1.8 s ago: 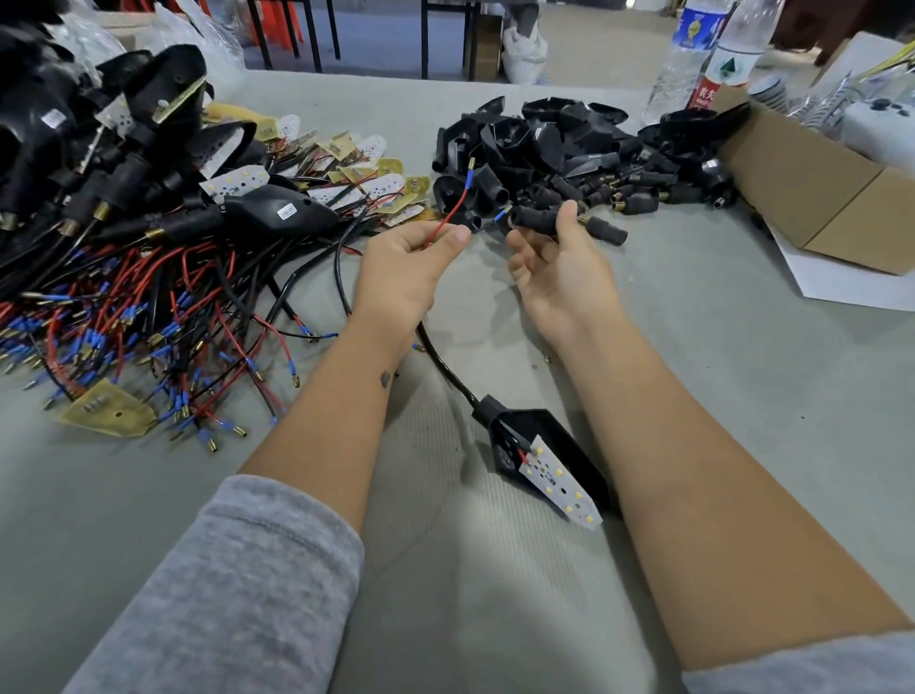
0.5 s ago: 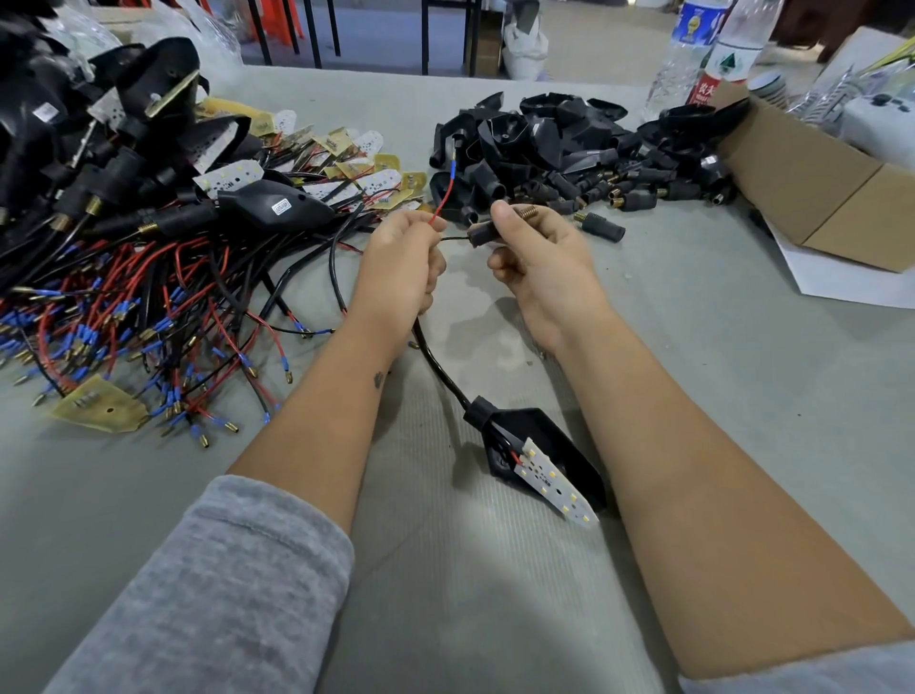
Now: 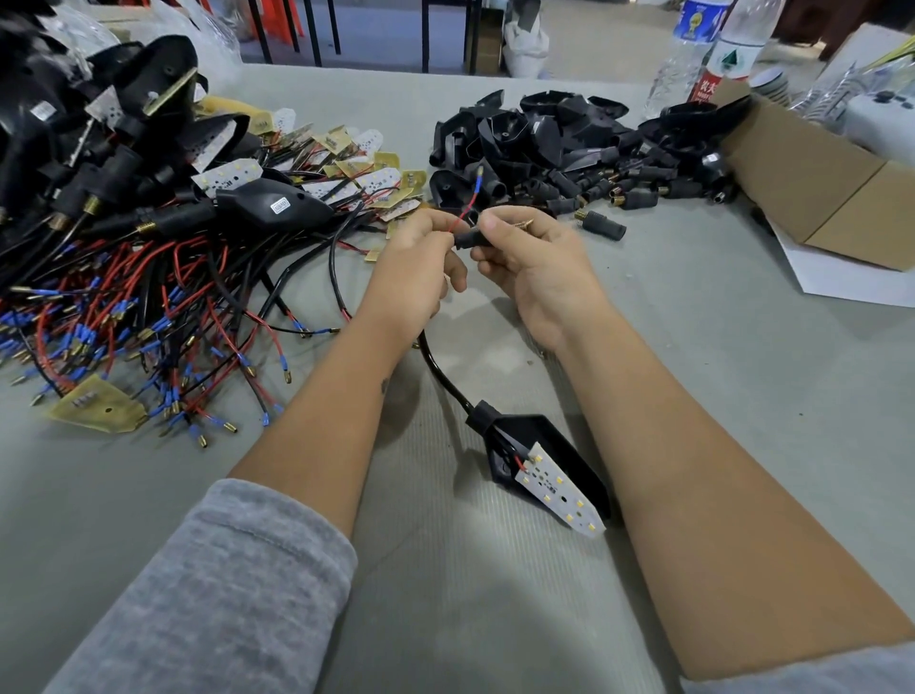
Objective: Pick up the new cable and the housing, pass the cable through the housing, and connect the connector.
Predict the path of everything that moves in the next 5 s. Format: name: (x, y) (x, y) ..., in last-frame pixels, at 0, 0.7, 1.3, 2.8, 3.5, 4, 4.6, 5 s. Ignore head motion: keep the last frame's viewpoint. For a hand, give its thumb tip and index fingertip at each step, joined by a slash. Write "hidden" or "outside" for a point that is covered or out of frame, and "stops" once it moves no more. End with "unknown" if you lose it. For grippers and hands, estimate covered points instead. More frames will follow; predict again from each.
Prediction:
black lamp housing: (540, 458) (545, 460) (549, 474) (555, 489) (559, 495) (563, 503) (571, 516) (573, 516)
black cable with LED board: (435, 366) (437, 356) (449, 349) (487, 338) (490, 342) (481, 345) stops
black cylindrical connector: (483, 236) (480, 235) (486, 241) (509, 226) (507, 228) (504, 228) (494, 227) (494, 231)
left hand: (439, 236)/(465, 230) (432, 234)/(454, 221) (428, 208)/(428, 203) (458, 230)/(466, 222) (466, 232)/(472, 225) (457, 243)/(465, 235) (448, 225)/(456, 233) (460, 233)/(467, 238)
right hand: (478, 226)/(482, 222) (510, 205)/(478, 203) (516, 211)/(474, 218) (544, 206)/(504, 204) (545, 204)/(504, 204) (541, 202)/(501, 201) (527, 198)/(489, 204) (524, 200)/(489, 207)

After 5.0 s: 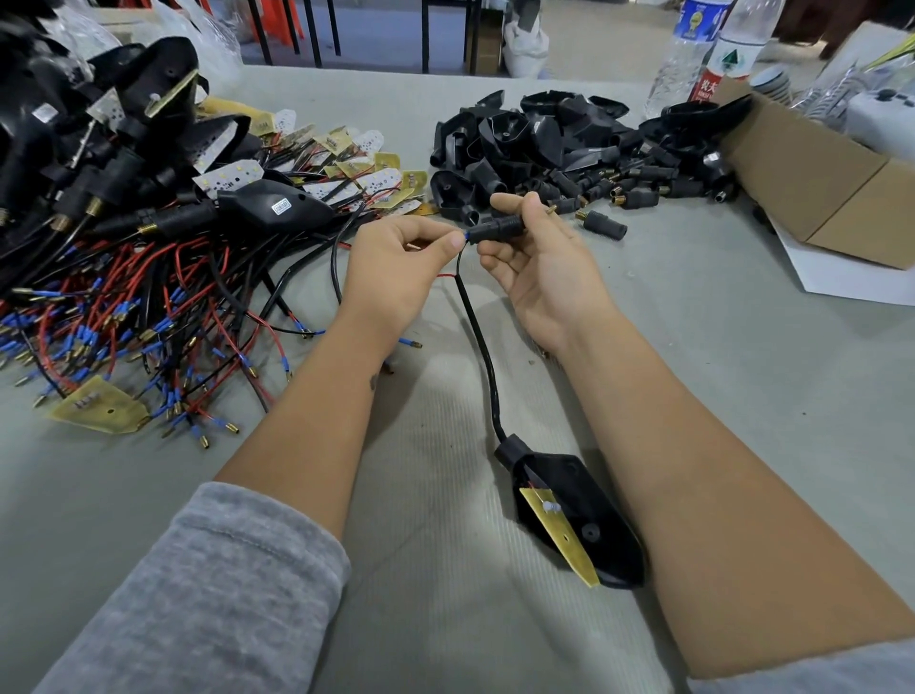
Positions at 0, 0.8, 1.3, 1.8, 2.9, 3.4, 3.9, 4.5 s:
black lamp housing: (575, 515) (590, 540) (590, 542) (589, 533) (596, 541) (595, 540) (602, 563) (596, 547)
black cable with LED board: (483, 351) (487, 365) (489, 362) (491, 356) (490, 362) (506, 357) (506, 371) (492, 363)
left hand: (461, 233)/(467, 237) (458, 238)/(459, 258) (460, 233)/(465, 240) (455, 229)/(474, 223) (452, 228)/(460, 243) (464, 235)/(473, 242) (469, 235)/(478, 236) (453, 229)/(456, 233)
right hand: (525, 199)/(489, 207) (519, 200)/(483, 207) (520, 205)/(484, 213) (529, 203)/(496, 210) (491, 222)/(492, 220) (500, 220)/(501, 213) (486, 214)/(502, 227) (487, 225)/(488, 204)

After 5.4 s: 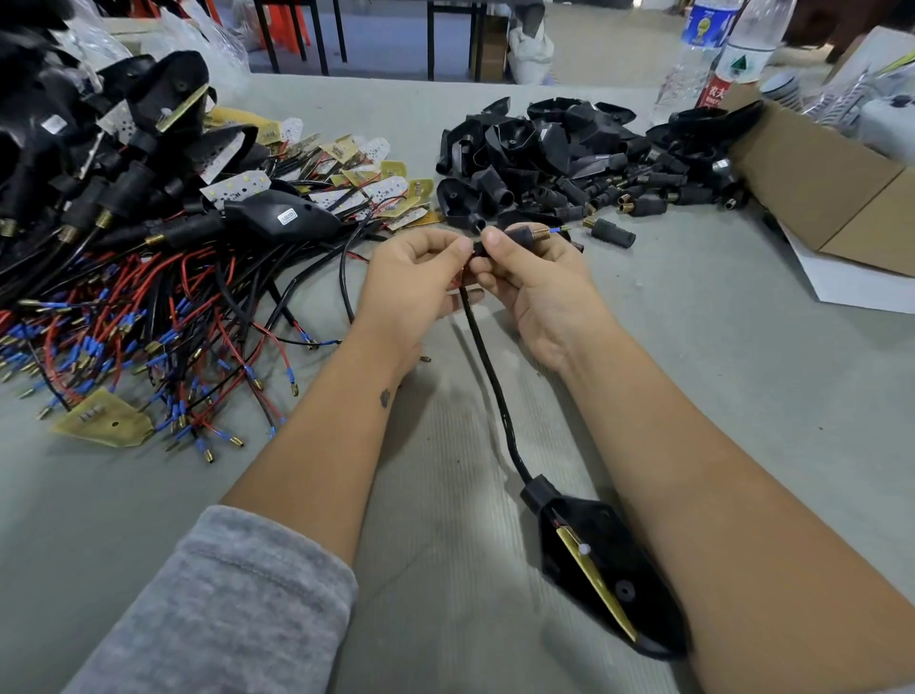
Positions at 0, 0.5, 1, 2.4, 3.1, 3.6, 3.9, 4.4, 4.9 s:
black lamp housing: (610, 571) (576, 545) (575, 546) (564, 539) (553, 545) (524, 546) (528, 554) stops
black cable with LED board: (492, 378) (469, 370) (471, 368) (476, 366) (468, 378) (452, 371) (474, 371) (460, 375) (452, 377)
left hand: (466, 245)/(473, 251) (458, 239)/(457, 239) (465, 246)/(468, 243) (474, 255)/(481, 253) (486, 262)/(500, 277) (475, 245)/(475, 244) (470, 243)/(475, 250) (460, 239)/(470, 241) (459, 237)/(469, 242)
right hand: (483, 237)/(491, 233) (497, 228)/(501, 226) (492, 228)/(500, 233) (500, 224)/(501, 238) (499, 223)/(505, 245) (504, 224)/(509, 237) (501, 225)/(504, 231) (501, 224)/(499, 227) (486, 248)/(508, 230)

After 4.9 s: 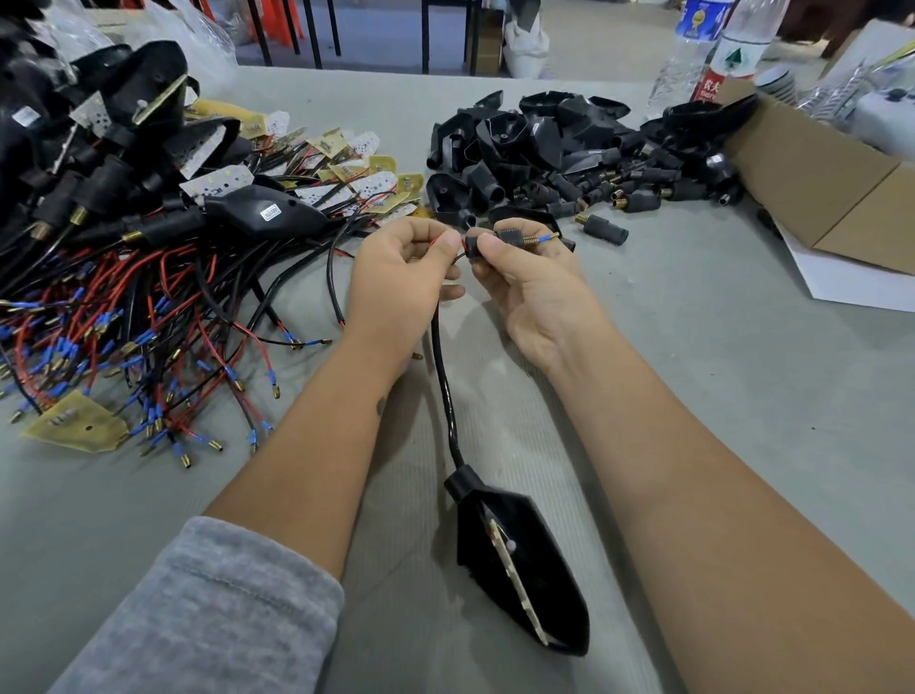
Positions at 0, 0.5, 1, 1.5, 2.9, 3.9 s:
black lamp housing: (523, 564) (524, 570) (508, 558) (511, 566) (508, 569) (454, 470)
black cable with LED board: (442, 378) (456, 378) (435, 372) (434, 381) (458, 367) (438, 303)
black cylindrical connector: (493, 242) (492, 242) (476, 220) (486, 236) (506, 229) (531, 236)
left hand: (448, 235)/(457, 240) (456, 240)/(461, 241) (431, 230)/(441, 236) (446, 243)/(454, 254) (466, 241)/(461, 243) (472, 253)/(493, 267)
right hand: (475, 246)/(497, 228) (478, 233)/(492, 228) (477, 229)/(484, 227) (481, 236)/(482, 231) (504, 212)/(508, 227) (524, 218)/(531, 222)

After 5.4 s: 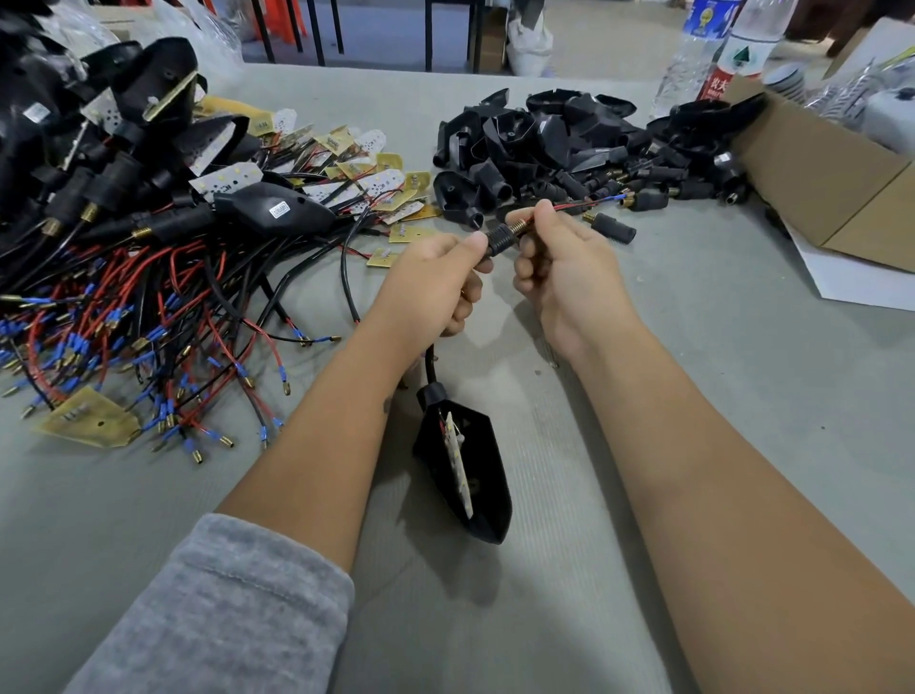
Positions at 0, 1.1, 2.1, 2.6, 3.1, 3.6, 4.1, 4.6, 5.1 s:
black lamp housing: (465, 465) (436, 341) (465, 246) (462, 242) (417, 241) (403, 206) (412, 142) (329, 49) outside
black cable with LED board: (460, 279) (553, 213) (652, 239) (658, 236) (615, 216) (603, 226) (515, 258) (282, 280) outside
black cylindrical connector: (496, 240) (493, 255) (559, 219) (557, 222) (509, 223) (496, 214) (448, 195) (308, 134) outside
left hand: (476, 233)/(485, 269) (490, 246)/(501, 290) (451, 231)/(479, 205) (448, 230)/(481, 224) (418, 239)/(407, 217) (402, 196)/(431, 225) (446, 204)/(464, 212) (286, 139)/(305, 168) outside
right hand: (538, 207)/(507, 220) (487, 215)/(479, 240) (519, 208)/(523, 210) (503, 225)/(518, 219) (554, 217)/(558, 215) (540, 220)/(546, 219) (477, 245)/(473, 244) (404, 298)/(356, 249) (357, 275)/(322, 257)

